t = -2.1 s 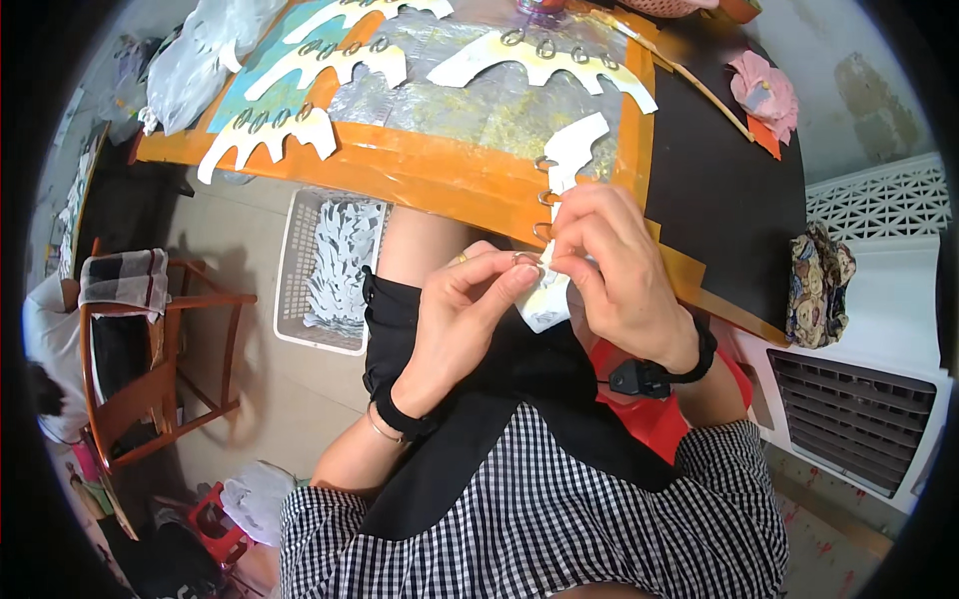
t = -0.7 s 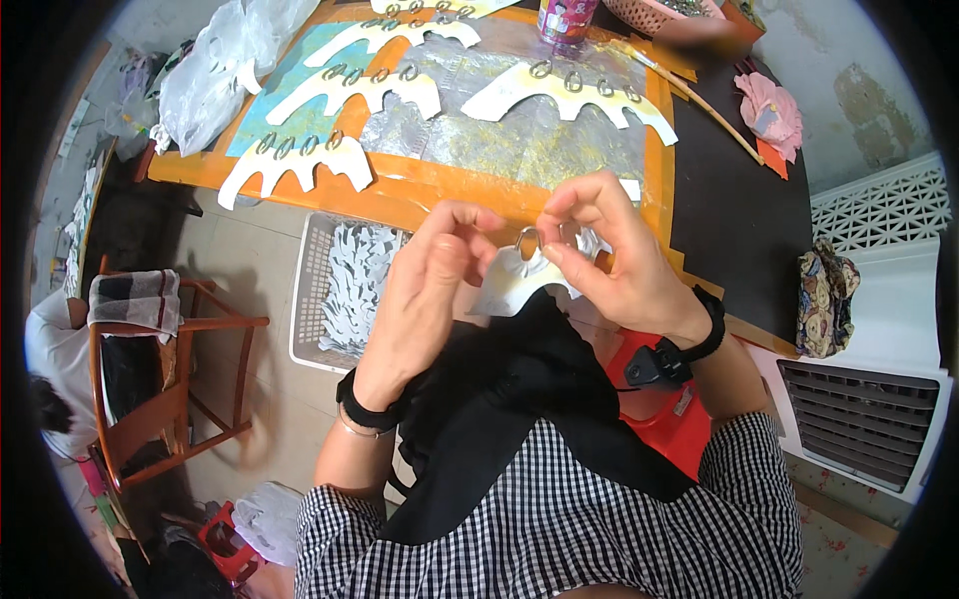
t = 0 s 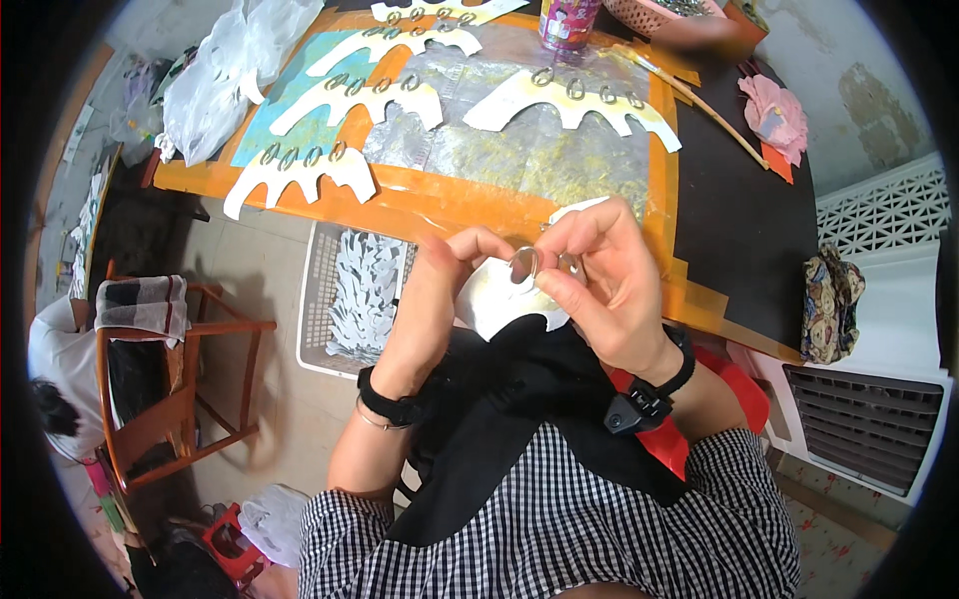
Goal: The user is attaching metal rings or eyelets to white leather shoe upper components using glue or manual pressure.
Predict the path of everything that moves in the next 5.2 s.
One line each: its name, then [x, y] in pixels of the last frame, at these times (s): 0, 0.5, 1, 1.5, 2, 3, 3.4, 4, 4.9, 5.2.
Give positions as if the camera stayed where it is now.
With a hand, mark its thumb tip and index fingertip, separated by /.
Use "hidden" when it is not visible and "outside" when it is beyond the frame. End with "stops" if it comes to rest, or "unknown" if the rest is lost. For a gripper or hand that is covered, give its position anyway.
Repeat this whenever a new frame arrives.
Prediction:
white leather shoe piece with metal rings: [527, 297] [530, 295] [521, 303] [495, 302] [491, 294] [464, 208] [481, 245] [487, 231] [469, 205] [496, 208]
left hand: [483, 245]/[509, 270] [528, 296]/[512, 291] [508, 297]/[495, 295] [459, 264]/[492, 280] [353, 221]/[450, 235] [455, 206]/[475, 208] [432, 184]/[463, 193] [440, 247]/[486, 255] [491, 220]/[507, 224] [505, 222]/[512, 240]
right hand: [542, 280]/[567, 247] [542, 274]/[532, 230] [512, 287]/[520, 255] [509, 274]/[514, 248] [503, 254]/[500, 215] [485, 258]/[511, 251] [506, 238]/[503, 247] [510, 228]/[513, 231] [521, 271]/[550, 255] [530, 279]/[554, 260]

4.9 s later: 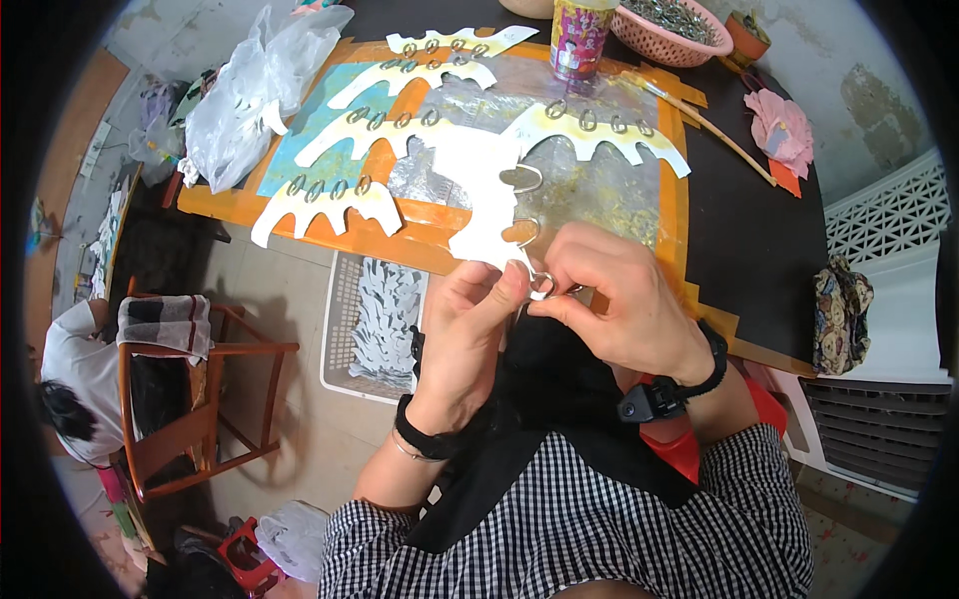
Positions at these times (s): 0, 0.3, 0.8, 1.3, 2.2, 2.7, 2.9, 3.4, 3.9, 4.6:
white leather shoe piece with metal rings: [491, 240] [517, 241] [545, 252] [558, 231] [534, 225] [515, 224] [505, 225] [504, 222] [504, 238] [538, 244]
left hand: [512, 253]/[527, 256] [525, 255]/[532, 271] [533, 244]/[521, 245] [561, 253]/[557, 257] [561, 247]/[568, 235] [508, 224]/[532, 234] [547, 258]/[539, 244] [520, 233]/[530, 227] [528, 251]/[532, 235] [520, 269]/[539, 258]
right hand: [541, 300]/[568, 285] [550, 307]/[572, 289] [559, 255]/[558, 265] [575, 247]/[578, 248] [586, 217]/[572, 226] [567, 262]/[570, 257] [561, 268]/[572, 260] [559, 269]/[566, 260] [559, 274]/[560, 266] [553, 311]/[570, 296]

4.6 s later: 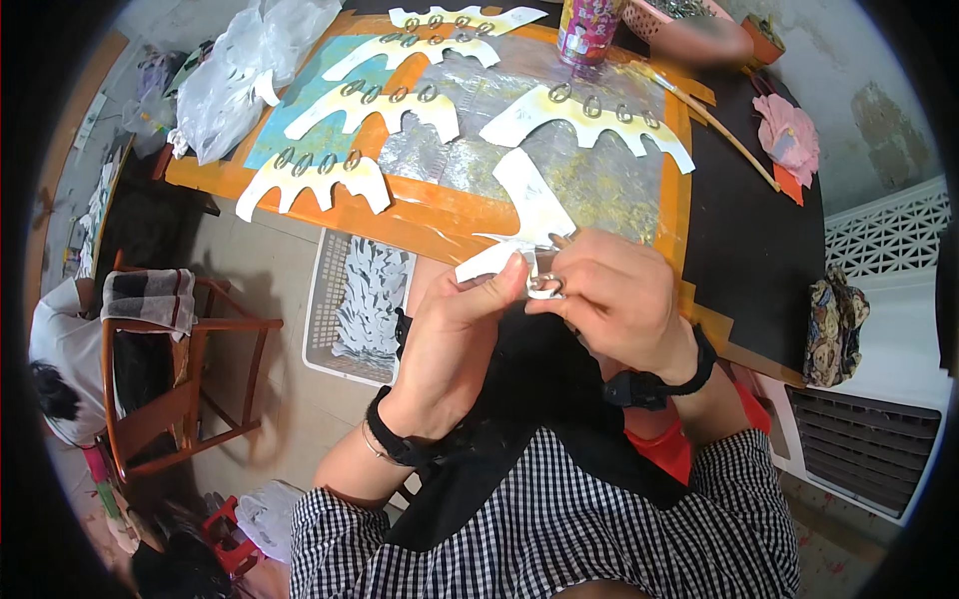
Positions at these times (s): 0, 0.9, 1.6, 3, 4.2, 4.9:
white leather shoe piece with metal rings: [532, 232] [511, 265] [503, 290] [511, 353] [463, 352] [578, 295]
left hand: [512, 257]/[532, 247] [520, 300]/[535, 290] [497, 311]/[534, 334] [508, 361]/[503, 332] [433, 312]/[440, 296] [566, 235]/[602, 260]
right hand: [544, 302]/[562, 288] [548, 331]/[561, 331] [545, 368]/[563, 366] [520, 350]/[535, 357] [509, 370]/[521, 372] [627, 324]/[612, 298]

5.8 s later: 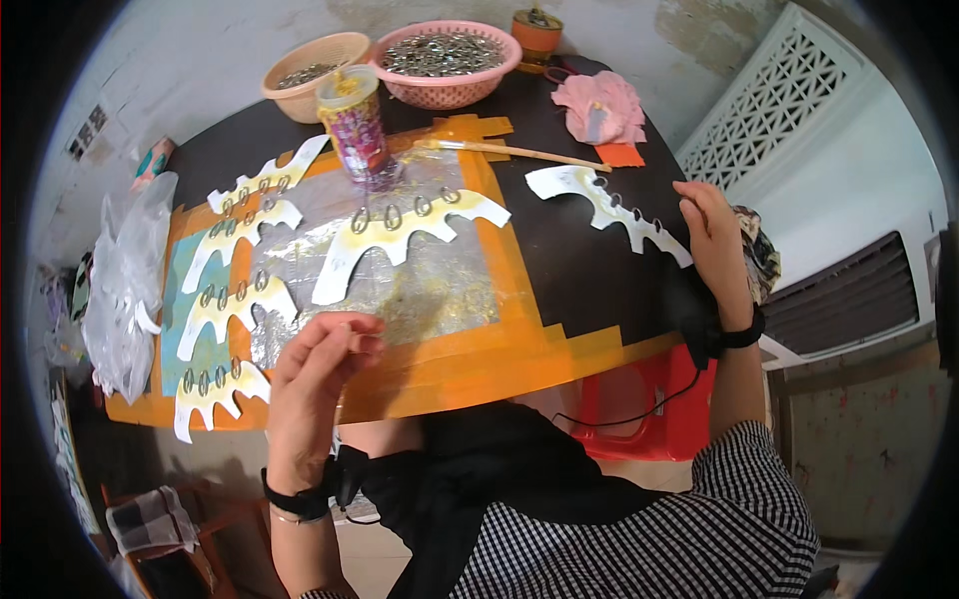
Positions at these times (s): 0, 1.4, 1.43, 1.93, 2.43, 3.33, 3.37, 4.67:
white leather shoe piece with metal rings: [397, 232] [380, 235] [379, 235] [371, 235] [400, 361] [398, 375] [398, 375] [384, 385]
left hand: [336, 326]/[363, 323] [351, 270]/[325, 245] [352, 271]/[326, 245] [359, 260]/[351, 236] [341, 390]/[335, 357] [341, 393]/[348, 371] [344, 391]/[349, 370] [356, 385]/[287, 358]
right hand: [683, 205]/[677, 189] [418, 216]/[408, 189] [415, 218]/[405, 189] [405, 233]/[383, 207] [388, 323]/[393, 320] [363, 355]/[376, 350] [362, 355]/[376, 350] [366, 367]/[358, 360]

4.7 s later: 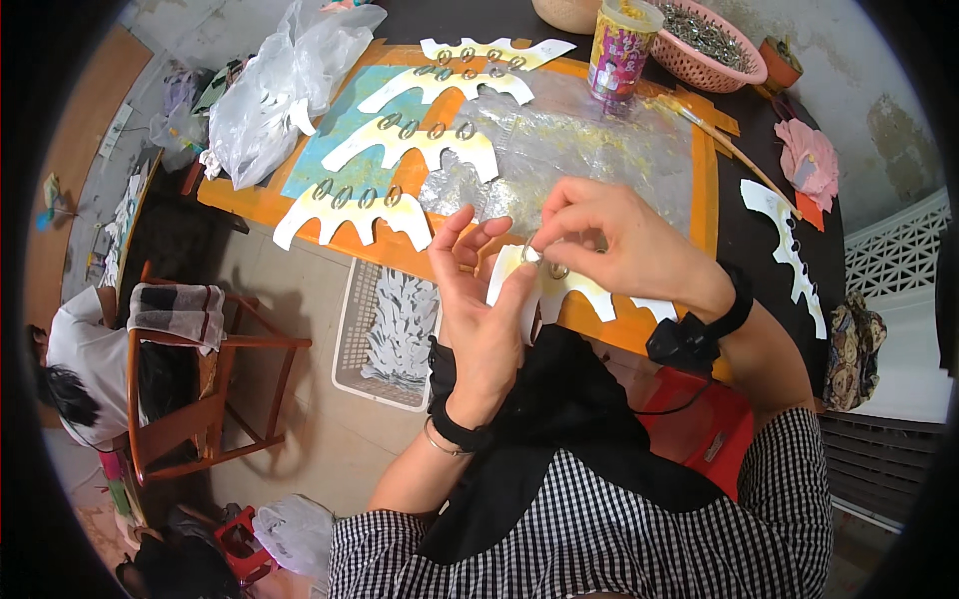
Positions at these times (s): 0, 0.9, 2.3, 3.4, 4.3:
white leather shoe piece with metal rings: [556, 283] [584, 261] [569, 285] stops
left hand: [529, 270]/[467, 209] [550, 269]/[520, 199] [524, 269]/[536, 250] [520, 282]/[541, 247] [528, 280]/[550, 224]
right hand: [549, 257]/[542, 248] [558, 236]/[566, 232] [571, 275]/[572, 265] [561, 279]/[568, 269] [560, 272]/[556, 263]

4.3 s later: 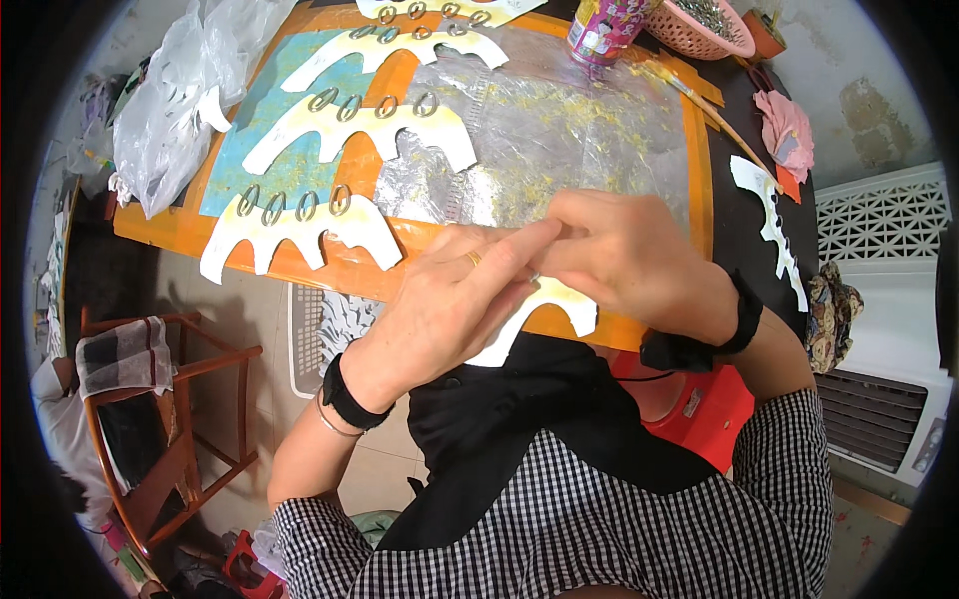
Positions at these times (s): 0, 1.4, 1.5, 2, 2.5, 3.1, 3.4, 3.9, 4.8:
white leather shoe piece with metal rings: [571, 295] [541, 294] [541, 296] [547, 295] [555, 298] [564, 301] [562, 305] [559, 310] [552, 316]
left hand: [520, 289]/[551, 227] [493, 295]/[534, 227] [493, 298]/[534, 232] [501, 303]/[541, 246] [496, 297]/[538, 246] [491, 296]/[513, 229] [485, 296]/[489, 244] [508, 282]/[486, 272] [486, 279]/[475, 270]
right hand: [557, 276]/[551, 267] [560, 311]/[561, 310] [561, 319]/[566, 319] [568, 326]/[576, 322] [580, 299]/[549, 276] [576, 289]/[543, 277] [575, 302]/[551, 292] [564, 309]/[561, 293] [564, 315]/[564, 291]

